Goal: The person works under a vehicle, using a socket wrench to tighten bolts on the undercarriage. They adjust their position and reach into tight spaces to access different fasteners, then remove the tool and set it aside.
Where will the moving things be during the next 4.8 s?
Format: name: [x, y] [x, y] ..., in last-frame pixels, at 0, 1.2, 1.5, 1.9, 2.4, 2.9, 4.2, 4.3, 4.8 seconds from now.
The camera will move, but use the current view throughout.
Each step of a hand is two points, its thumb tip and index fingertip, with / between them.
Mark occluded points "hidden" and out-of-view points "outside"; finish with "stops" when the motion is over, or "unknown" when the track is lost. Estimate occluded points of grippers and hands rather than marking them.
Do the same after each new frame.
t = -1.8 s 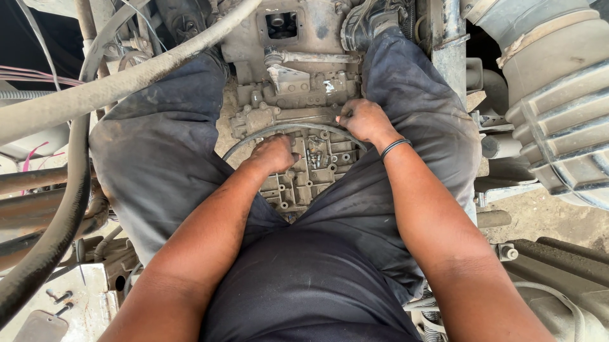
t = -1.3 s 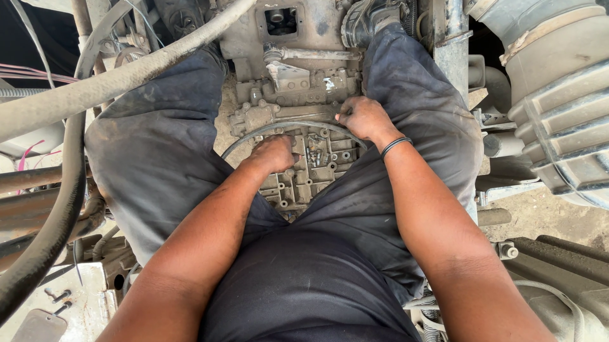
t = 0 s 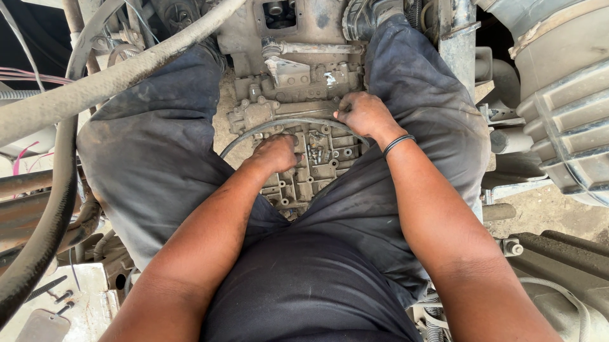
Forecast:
left hand: [303, 159]/[292, 146] [302, 160]/[290, 150] [301, 161]/[291, 151] [300, 163]/[291, 151] [302, 164]/[293, 154] [304, 164]/[294, 154] [298, 162]/[289, 153] [291, 163]/[286, 155] [309, 168]/[295, 162]

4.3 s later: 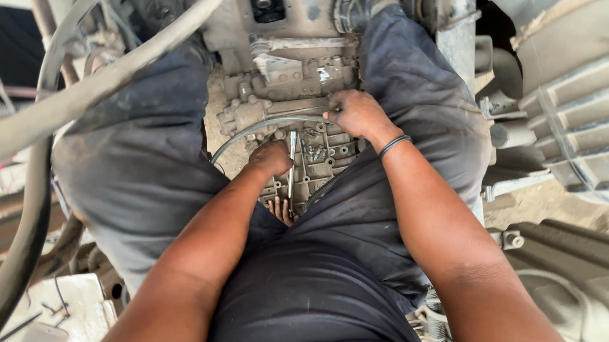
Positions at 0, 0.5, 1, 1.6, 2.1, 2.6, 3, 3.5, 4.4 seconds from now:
chrome extension bar with socket: [291, 169] [291, 169] [299, 186] [306, 117] [302, 57] [296, 75] [316, 94] [349, 78] [358, 83]
long bent steel wrench handle: hidden hidden hidden hidden hidden [285, 174] [285, 174] [285, 174] [307, 176]
left hand: [287, 163]/[282, 155] [307, 165]/[292, 159] [308, 162]/[295, 156] [306, 95]/[291, 80] [289, 27]/[285, 29] [279, 43]/[281, 53] [294, 65]/[298, 73] [279, 164]/[264, 163] [313, 165]/[303, 176]
right hand: [323, 115]/[332, 107] [331, 107]/[341, 97] [340, 109]/[347, 97] [333, 110]/[343, 102] [315, 112]/[324, 112] [304, 107]/[318, 101] [294, 90]/[298, 91] [334, 58]/[329, 85] [356, 41]/[339, 71]

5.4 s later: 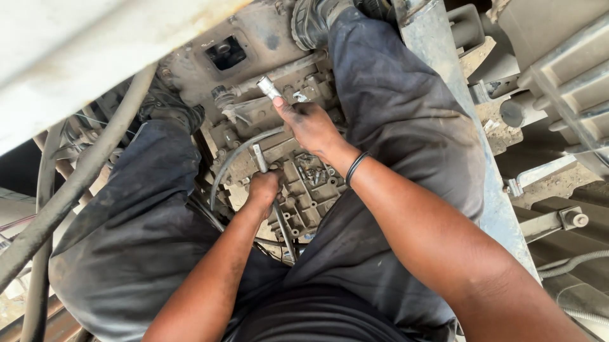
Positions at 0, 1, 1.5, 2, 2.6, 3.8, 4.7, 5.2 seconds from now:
chrome extension bar with socket: [297, 125] [293, 119] [291, 115] [292, 127] [299, 120] [304, 111] [321, 111] [316, 104]
long bent steel wrench handle: [274, 201] [289, 213] [204, 249] outside outside hidden hidden hidden
short chrome L-shaped wrench handle: hidden hidden hidden hidden hidden [281, 216] [286, 207] [288, 202]
left hand: [282, 168]/[282, 178] [318, 209]/[312, 208] [267, 224]/[252, 236] outside outside [229, 315]/[225, 319] [308, 199]/[297, 193] [294, 203]/[293, 208]
right hand: [275, 98]/[292, 132] [268, 97]/[285, 125] [266, 93]/[281, 121] [260, 92]/[278, 116] [265, 87]/[279, 104] [297, 69]/[294, 96] [317, 66]/[308, 85] [331, 50]/[309, 84]

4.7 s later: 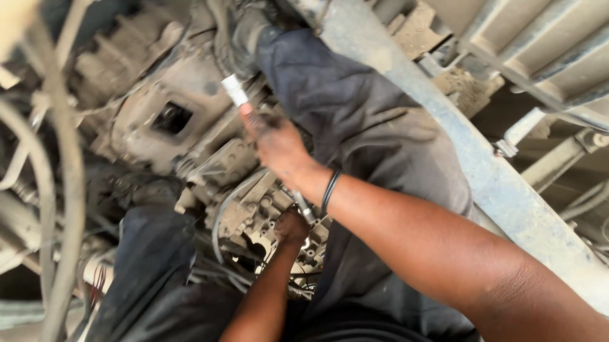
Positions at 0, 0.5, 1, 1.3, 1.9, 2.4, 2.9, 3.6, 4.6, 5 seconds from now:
chrome extension bar with socket: [269, 152] [258, 151] [260, 149] [256, 147] [253, 145] [235, 146] [214, 146] [213, 144] [207, 132] [203, 123]
short chrome L-shaped wrench handle: [267, 263] [270, 255] [267, 256] [267, 264] [254, 271] [252, 278] [260, 238] [269, 230] [267, 211] [271, 208]
left hand: [307, 217]/[296, 214] [287, 239]/[288, 242] [285, 233]/[286, 236] [289, 237]/[290, 238] [282, 235]/[281, 239] [277, 230]/[278, 235] [263, 203]/[266, 197] [266, 197]/[267, 182] [301, 237]/[302, 221] [307, 232]/[311, 228]
right hand: [246, 112]/[246, 131] [248, 96]/[244, 134] [265, 89]/[249, 126] [259, 86]/[244, 129] [255, 84]/[242, 123] [221, 98]/[220, 127] [210, 145]/[225, 172] [216, 154]/[226, 160] [220, 145]/[227, 169] [224, 146]/[235, 163]

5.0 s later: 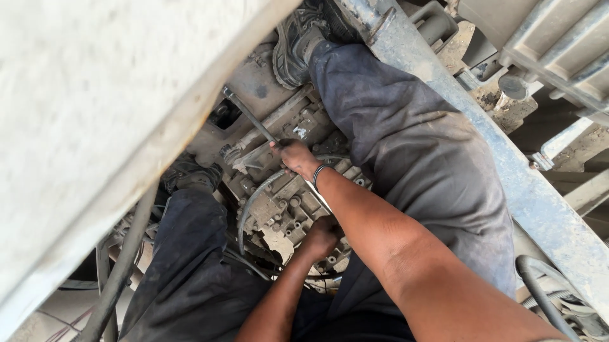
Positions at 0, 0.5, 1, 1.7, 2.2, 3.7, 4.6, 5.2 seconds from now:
chrome extension bar with socket: [255, 122] [250, 128] [250, 130] [253, 126] [252, 132] [249, 135] [250, 130] [252, 130]
short chrome L-shaped wrench handle: [317, 197] [316, 207] [309, 201] [316, 200] [311, 203] [310, 211] [310, 198] [307, 195]
left hand: [343, 230]/[346, 227] [332, 234]/[337, 222] [333, 221]/[324, 218] [337, 232]/[339, 229] [331, 229]/[325, 224] [335, 237]/[329, 236] [332, 227]/[326, 222] [339, 218]/[340, 211]
right hand: [271, 144]/[278, 160] [292, 176]/[294, 187] [291, 181]/[300, 189] [293, 178]/[301, 188] [287, 179]/[299, 196] [293, 175]/[294, 189] [291, 181]/[297, 191] [282, 170]/[297, 188]

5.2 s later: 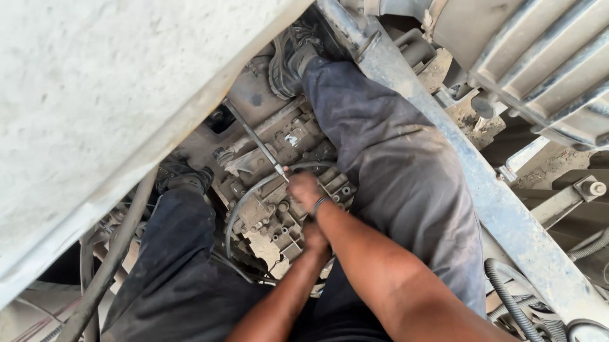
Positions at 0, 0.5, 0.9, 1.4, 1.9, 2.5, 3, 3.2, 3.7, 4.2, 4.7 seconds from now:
short chrome L-shaped wrench handle: [300, 196] [299, 199] [299, 204] [299, 199] [303, 198] [304, 201] [301, 201] [300, 198] [297, 200] [301, 212] [294, 198]
left hand: [330, 219]/[330, 213] [326, 227]/[325, 220] [327, 224]/[308, 219] [324, 228]/[322, 220] [321, 229]/[326, 227] [331, 228]/[330, 218] [329, 234]/[323, 225] [326, 236]/[320, 226] [327, 216]/[329, 216] [313, 205]/[317, 207] [291, 192]/[303, 189]
right hand: [278, 171]/[291, 189] [283, 184]/[284, 191] [281, 167]/[278, 186] [278, 173]/[289, 184] [280, 169]/[283, 183] [284, 167]/[290, 185] [280, 169]/[293, 185] [279, 172]/[287, 189] [279, 181]/[286, 187] [272, 170]/[284, 187] [283, 204]/[299, 187]

